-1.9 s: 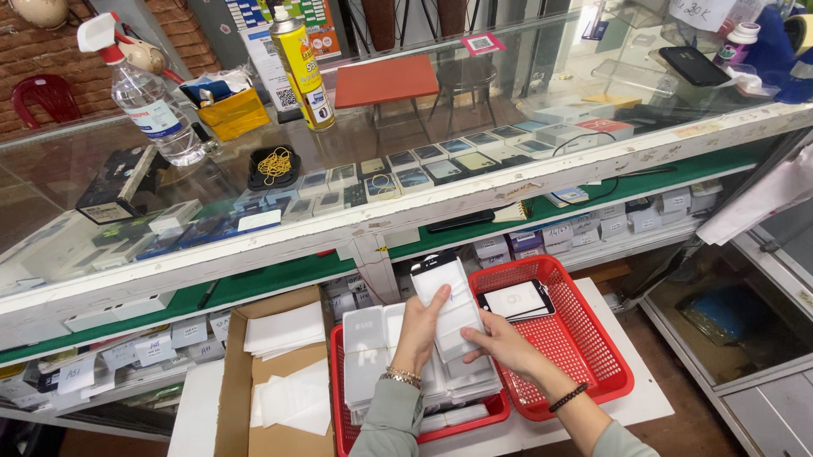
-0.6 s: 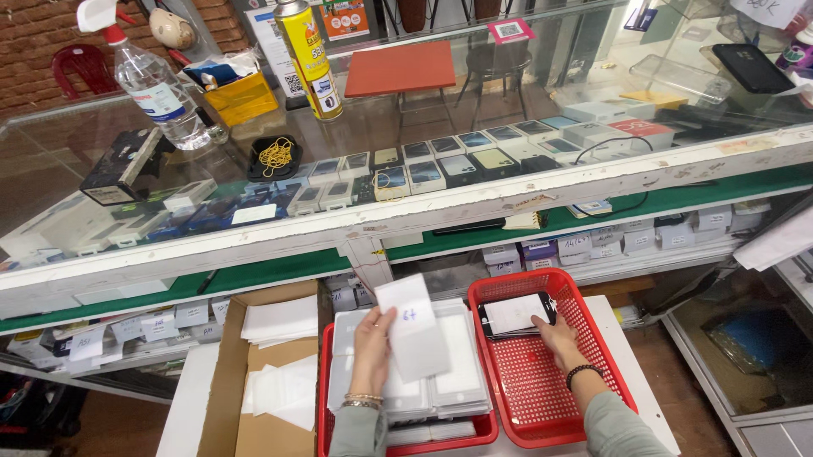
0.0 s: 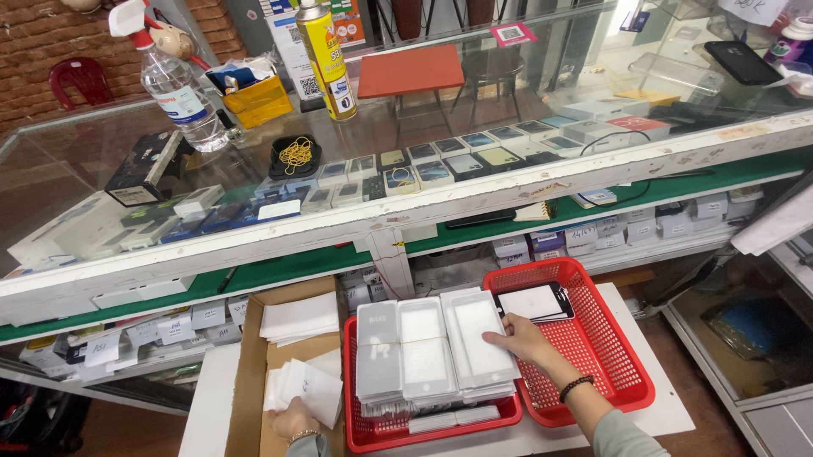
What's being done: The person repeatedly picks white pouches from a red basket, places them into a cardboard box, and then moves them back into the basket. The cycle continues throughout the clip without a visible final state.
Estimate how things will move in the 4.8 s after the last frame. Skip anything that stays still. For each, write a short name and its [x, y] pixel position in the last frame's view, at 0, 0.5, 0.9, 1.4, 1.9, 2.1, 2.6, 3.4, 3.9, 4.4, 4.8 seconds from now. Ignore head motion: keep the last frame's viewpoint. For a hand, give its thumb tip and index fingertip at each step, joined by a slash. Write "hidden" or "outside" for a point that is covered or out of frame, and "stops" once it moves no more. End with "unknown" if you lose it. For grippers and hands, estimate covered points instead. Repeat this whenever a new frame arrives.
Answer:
white foam pouch: [480, 338] [453, 308] [473, 323] [469, 339] [379, 321] [313, 365] [304, 401] [304, 401] [304, 401] [304, 401] hidden
black-framed screen protector: [480, 338] [453, 310] [480, 314] [554, 284] [532, 297] [547, 301] [547, 301] [547, 301] hidden hidden hidden
white foam pouch: hidden hidden hidden hidden [470, 341] [470, 341] [492, 311] [481, 346] [486, 356] [436, 324] [316, 344]
black-framed screen protector: hidden hidden hidden hidden hidden hidden [493, 312] [488, 337] [542, 267] [535, 297] [539, 302]
left hand: [290, 391]/[261, 404] [449, 278]/[458, 279] [480, 306]/[483, 306] [470, 306]/[471, 310] [358, 303]/[351, 299] [290, 348]/[281, 347] [352, 305]/[318, 298] [496, 318]/[495, 320] [507, 322]/[508, 321] [410, 290]/[423, 289] [302, 335]/[294, 333]
right hand: [478, 333]/[497, 332] [470, 333]/[465, 321] [496, 296]/[494, 284] [572, 278]/[568, 276] [542, 277]/[540, 286] [499, 292]/[517, 285] [493, 310]/[498, 300] [502, 297]/[498, 295] [547, 263]/[540, 263] [528, 297]/[526, 309] [493, 301]/[502, 307]

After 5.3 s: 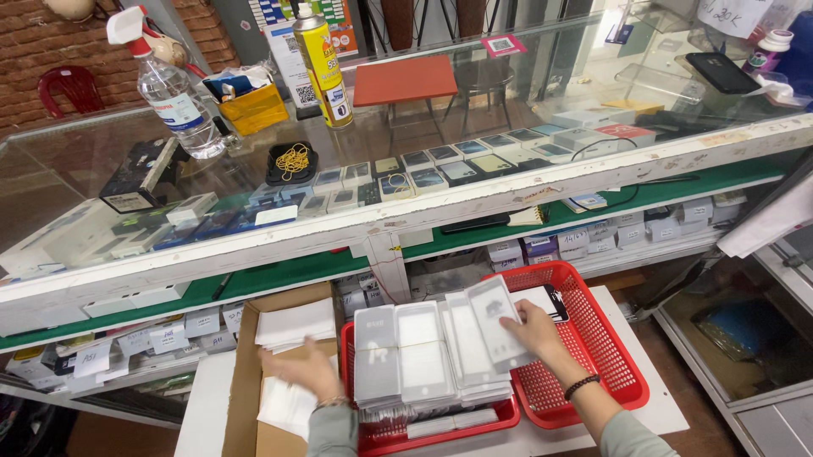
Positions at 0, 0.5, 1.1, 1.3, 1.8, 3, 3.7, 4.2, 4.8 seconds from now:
white foam pouch: [499, 321] [467, 315] [469, 348] [468, 339] [374, 316] [297, 400] stops
black-framed screen protector: [499, 321] [466, 309] [543, 256] [530, 302] [524, 304] [536, 308] hidden hidden hidden
white foam pouch: hidden hidden hidden hidden [467, 344] [475, 306] [480, 364] [464, 347] [462, 348]
black-framed screen protector: hidden hidden hidden hidden hidden [471, 302] [508, 291] [522, 314] [521, 311]
left hand: [304, 324]/[244, 340] [469, 284]/[475, 285] [485, 312]/[484, 312] [467, 305]/[468, 302] [350, 292]/[347, 288] [477, 286]/[483, 282] [508, 330]/[509, 329] [480, 315]/[480, 320] [470, 314]/[470, 316]
right hand: [495, 317]/[503, 310] [481, 337]/[473, 331] [574, 244]/[569, 244] [553, 282]/[550, 286] [540, 284]/[541, 295] [490, 333]/[482, 319] [536, 271]/[527, 267] [537, 303]/[533, 300] [554, 287]/[544, 288]

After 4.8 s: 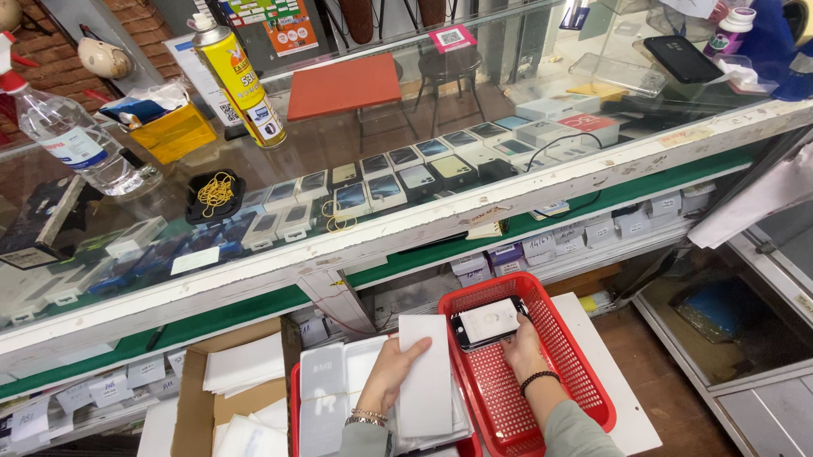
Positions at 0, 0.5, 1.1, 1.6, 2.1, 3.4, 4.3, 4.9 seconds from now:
white foam pouch: [424, 374] [349, 362] [245, 442] [250, 447] [250, 447] [250, 447] [250, 447] hidden
white foam pouch: hidden [428, 377] [433, 372] [437, 372] [436, 365] [452, 356] [434, 360] [242, 436]
black-framed screen protector: hidden [428, 377] [430, 375] [432, 379] [429, 375] [445, 354] [486, 321] [465, 346]
left hand: [429, 339]/[431, 338] [340, 337]/[337, 324] [255, 411]/[167, 445] [356, 337]/[316, 312] [410, 341]/[390, 314] [461, 338]/[467, 333] [427, 337]/[427, 324] [218, 428]/[185, 437]
right hand: [518, 300]/[510, 298] [456, 297]/[457, 289] [429, 362]/[458, 338] [431, 359]/[456, 335] [432, 365]/[453, 345] [469, 327]/[467, 323] [512, 301]/[511, 302] [432, 320]/[439, 319]

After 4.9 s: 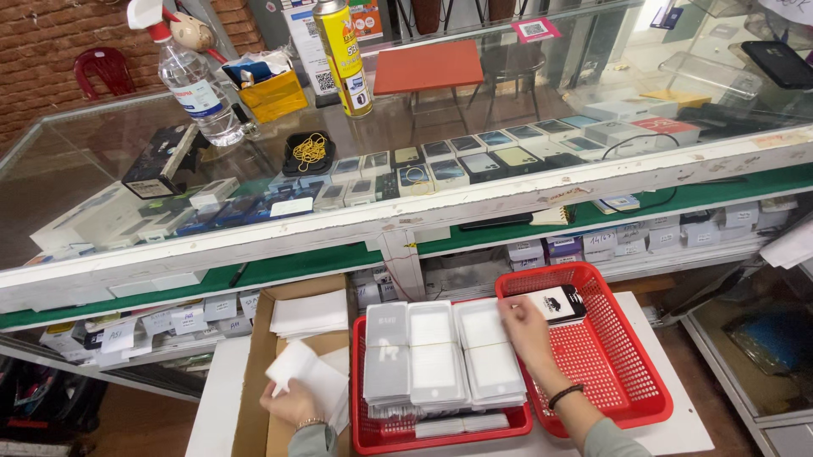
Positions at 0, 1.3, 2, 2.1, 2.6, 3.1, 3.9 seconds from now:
white foam pouch: [306, 377] [313, 397] stops
bundle of white pouches: [433, 349] [461, 352] [430, 329] [442, 338] [449, 345] [452, 338] [452, 338]
yellow rubber band: [433, 344] [462, 328] [456, 233] [452, 195] hidden hidden hidden
white foam pouch: hidden hidden hidden hidden [431, 327] [483, 326] [482, 363]
black-framed screen protector: hidden hidden hidden hidden [431, 328] [487, 319] [548, 295]
left hand: [287, 367]/[258, 370] [462, 307]/[458, 306] [417, 292]/[410, 294] [443, 309]/[419, 307] [432, 301]/[429, 295] [485, 303]/[492, 306] [499, 341]/[489, 345]
right hand: [493, 297]/[497, 299] [462, 346]/[467, 339] [459, 240]/[462, 232] [453, 200]/[456, 193] [467, 276]/[468, 271] [498, 339]/[495, 332] [570, 270]/[562, 271]

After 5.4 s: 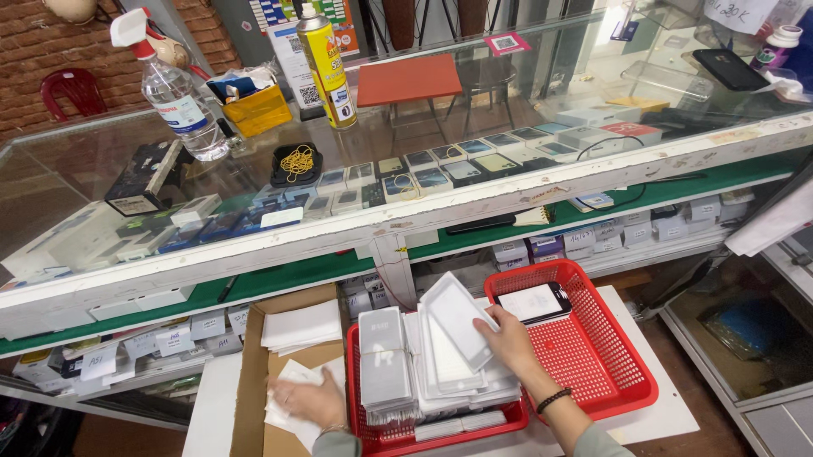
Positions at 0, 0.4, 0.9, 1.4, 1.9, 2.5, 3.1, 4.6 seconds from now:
white foam pouch: [460, 320] [456, 315] [494, 357] [484, 363] [392, 333] [310, 396] [305, 405] [305, 405]
black-framed screen protector: [460, 320] [457, 315] [499, 347] [547, 258] [530, 299] [532, 303] [532, 303] hidden
white foam pouch: hidden hidden hidden hidden [444, 348] [452, 342] [454, 313] [361, 332]
black-framed screen protector: hidden hidden hidden hidden hidden [452, 342] [451, 308] [534, 303]
left hand: [325, 356]/[252, 369] [446, 283]/[453, 280] [506, 331]/[506, 333] [497, 330]/[499, 334] [374, 317]/[361, 309] [292, 405]/[245, 445] [453, 287]/[459, 283] [342, 313]/[341, 318]
right hand: [467, 317]/[473, 314] [474, 341]/[465, 332] [510, 293]/[506, 298] [559, 259]/[553, 264] [538, 286]/[537, 292] [452, 350]/[471, 330] [470, 338]/[462, 326] [503, 279]/[505, 275]

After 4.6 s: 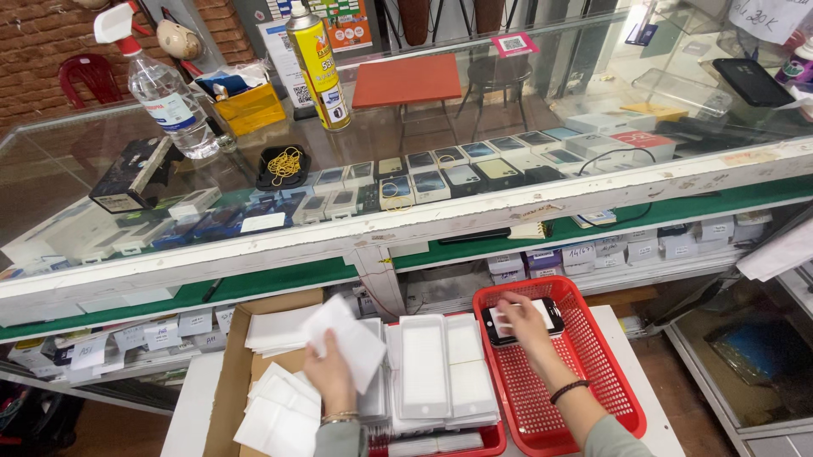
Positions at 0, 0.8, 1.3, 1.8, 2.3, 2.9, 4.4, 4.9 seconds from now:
white foam pouch: [344, 341] [285, 406] [285, 406] [285, 406] [285, 406] hidden hidden hidden
white foam pouch: [423, 364] [431, 338] [450, 337] [458, 379] [430, 338] [313, 341] [281, 424] [281, 424]
black-framed screen protector: hidden [425, 346] [443, 329] [494, 316] [530, 323] [524, 326] [524, 326] hidden
white foam pouch: hidden hidden hidden hidden hidden [428, 364] [458, 361] [429, 337]
black-framed screen protector: hidden hidden hidden hidden hidden hidden [473, 323] [527, 317]
left hand: [326, 321]/[326, 324] [385, 308]/[377, 297] [453, 315]/[459, 315] [481, 354]/[483, 350] [427, 309]/[425, 316] [313, 336]/[299, 331] [469, 342]/[473, 342] [422, 310]/[430, 312]
right hand: [494, 295]/[498, 289] [445, 337]/[444, 330] [464, 359]/[455, 345] [517, 267]/[511, 272] [541, 311]/[536, 307] [474, 314]/[485, 317] [486, 295]/[480, 288] [553, 304]/[547, 299]

